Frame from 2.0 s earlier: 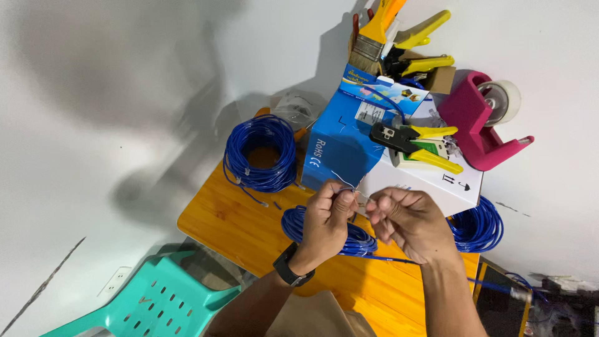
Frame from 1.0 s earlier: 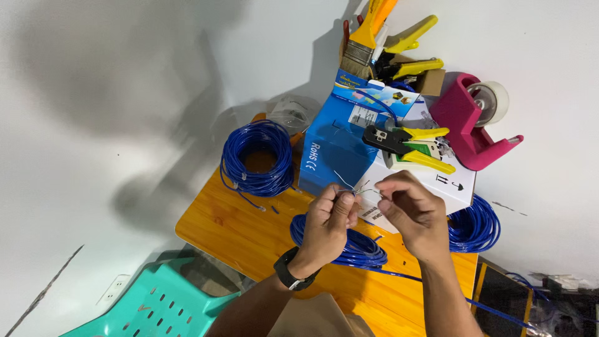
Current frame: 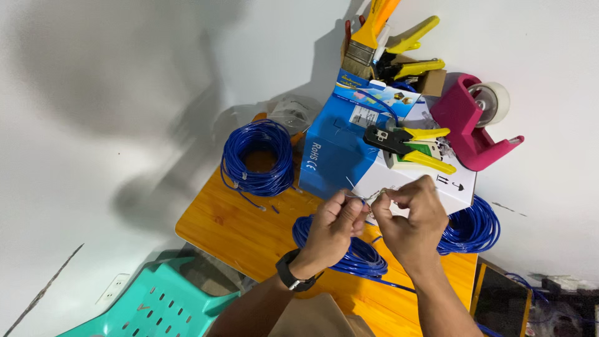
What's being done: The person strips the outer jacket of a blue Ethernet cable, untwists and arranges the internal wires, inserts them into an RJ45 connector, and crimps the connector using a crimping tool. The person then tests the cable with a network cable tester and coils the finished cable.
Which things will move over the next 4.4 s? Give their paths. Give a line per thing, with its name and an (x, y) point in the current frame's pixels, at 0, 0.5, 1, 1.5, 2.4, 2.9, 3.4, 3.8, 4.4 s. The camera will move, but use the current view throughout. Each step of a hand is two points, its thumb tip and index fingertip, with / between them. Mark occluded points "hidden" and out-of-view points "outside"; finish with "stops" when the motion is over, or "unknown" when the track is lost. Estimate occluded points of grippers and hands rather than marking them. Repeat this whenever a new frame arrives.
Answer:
coiled blue Ethernet cable with stripped end: (354, 255) (352, 252) (355, 257) (346, 250) (348, 249) (353, 258) (346, 250) (341, 234) (326, 243)
left hand: (358, 202)/(364, 213) (350, 198)/(359, 211) (347, 198)/(357, 211) (360, 207)/(365, 213) (346, 205)/(358, 208) (350, 199)/(352, 208) (341, 210)/(351, 205) (350, 192)/(349, 190) (336, 184)/(339, 183)
right hand: (382, 191)/(397, 197) (381, 199)/(375, 190) (377, 204)/(372, 200) (385, 215)/(392, 212) (381, 211)/(384, 211) (377, 222)/(380, 222) (384, 220)/(387, 216) (437, 235)/(439, 231) (393, 213)/(388, 207)

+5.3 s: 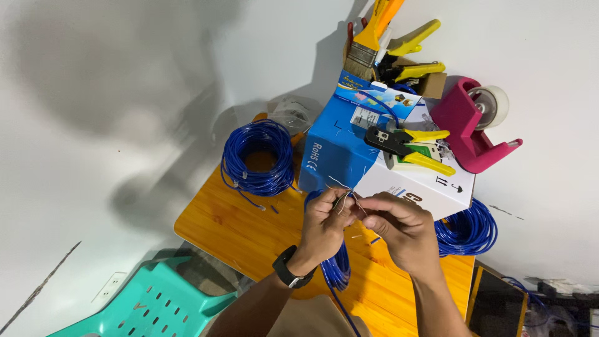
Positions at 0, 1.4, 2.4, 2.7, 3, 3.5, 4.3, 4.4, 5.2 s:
coiled blue Ethernet cable with stripped end: (334, 262) (338, 264) (332, 264) (332, 262) (334, 255) (330, 251) (338, 247) (338, 247) (329, 227)
left hand: (350, 199)/(359, 202) (357, 203)/(367, 211) (362, 208)/(368, 215) (358, 205)/(368, 205) (355, 208)/(373, 199) (373, 211)/(372, 220) (371, 214)/(379, 219) (369, 209)/(376, 210) (344, 184)/(347, 182)
right hand: (365, 220)/(360, 206) (380, 204)/(377, 199) (380, 208)/(384, 194) (366, 228)/(365, 217) (367, 231)/(368, 223) (372, 214)/(363, 193) (384, 206)/(382, 207) (383, 203)/(382, 205) (375, 225)/(360, 202)

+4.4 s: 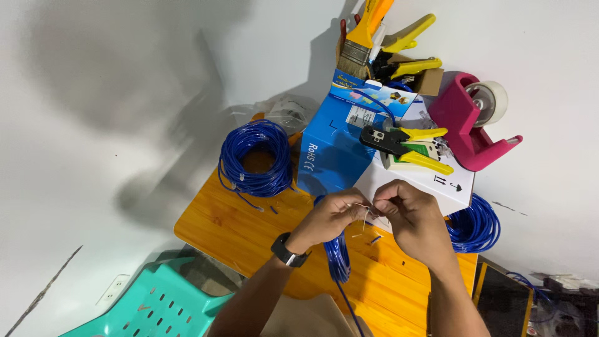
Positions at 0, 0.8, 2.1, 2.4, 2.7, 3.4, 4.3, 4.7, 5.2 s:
coiled blue Ethernet cable with stripped end: (335, 248) (326, 227) (305, 249) (327, 263) (336, 265) (370, 229) (358, 256) (362, 260) (366, 255)
left hand: (366, 209)/(374, 210) (340, 184)/(344, 182) (327, 208)/(329, 211) (353, 225)/(353, 228) (359, 228)/(361, 227) (375, 246)/(376, 242) (382, 231)/(381, 234) (383, 232)/(386, 236) (384, 226)/(387, 227)
right hand: (380, 203)/(379, 205) (373, 225)/(358, 201) (350, 198)/(347, 192) (347, 223)/(345, 208) (362, 219)/(361, 215) (382, 232)/(383, 229) (372, 273)/(368, 254) (385, 250)/(387, 239) (395, 219)/(392, 220)

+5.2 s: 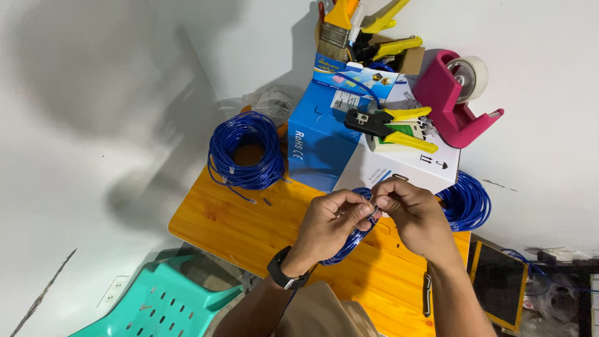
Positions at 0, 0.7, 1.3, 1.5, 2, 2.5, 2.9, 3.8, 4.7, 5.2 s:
coiled blue Ethernet cable with stripped end: (352, 238) (349, 240) (355, 223) (355, 223) (357, 237) (357, 215) (358, 226) (357, 233) (359, 209) (362, 214)
left hand: (368, 207)/(371, 208) (370, 216)/(374, 211) (372, 221)/(373, 217) (374, 222)/(375, 218) (369, 217)/(373, 214) (372, 215)/(375, 209) (371, 211)/(374, 207) (368, 216)/(371, 213) (374, 223)/(376, 218) (371, 217)/(374, 215)
right hand: (379, 200)/(376, 201) (379, 203)/(379, 203) (379, 205)/(381, 204) (382, 205)/(385, 204) (381, 210)/(379, 208) (383, 200)/(385, 200) (382, 197)/(384, 201) (382, 210)/(380, 202) (388, 209)/(389, 207) (382, 201)/(382, 201)

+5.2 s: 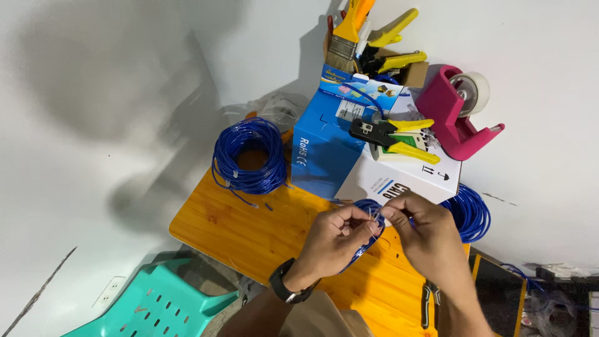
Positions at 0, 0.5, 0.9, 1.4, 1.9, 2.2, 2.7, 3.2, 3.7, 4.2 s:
coiled blue Ethernet cable with stripped end: (365, 223) (356, 239) (346, 242) (344, 247) (342, 237) (346, 236) (348, 222) (351, 232) stops
left hand: (375, 226)/(377, 224) (373, 219)/(377, 218) (367, 221)/(370, 223) (361, 217)/(366, 218) (359, 210)/(363, 204) (365, 217)/(371, 213) (367, 220)/(369, 213) (367, 216)/(370, 215) (361, 211)/(367, 213) (362, 212)/(368, 213)
right hand: (385, 210)/(385, 210) (384, 212)/(382, 213) (385, 204)/(387, 201) (362, 246)/(351, 232) (374, 212)/(373, 209) (374, 208)/(373, 209) (380, 207)/(378, 205) (383, 205)/(379, 201) (382, 227)/(376, 225) (380, 211)/(382, 207)

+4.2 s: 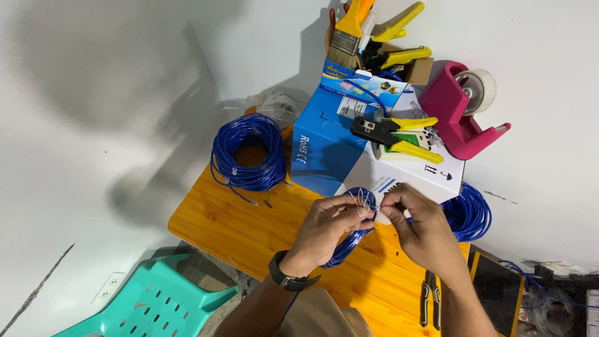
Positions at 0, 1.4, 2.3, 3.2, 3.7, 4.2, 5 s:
coiled blue Ethernet cable with stripped end: (352, 234) (353, 207) (357, 207) (356, 217) (339, 201) (361, 225) (346, 198)
left hand: (364, 211)/(370, 211) (365, 208)/(366, 212) (360, 203)/(363, 204) (371, 217)/(369, 212) (374, 215)/(372, 214) (365, 213)/(367, 210) (371, 219)/(360, 222)
right hand: (383, 210)/(385, 205) (382, 200)/(384, 198) (373, 213)/(365, 193) (366, 206)/(361, 195) (375, 196)/(375, 201) (363, 214)/(360, 199) (376, 194)/(372, 208)

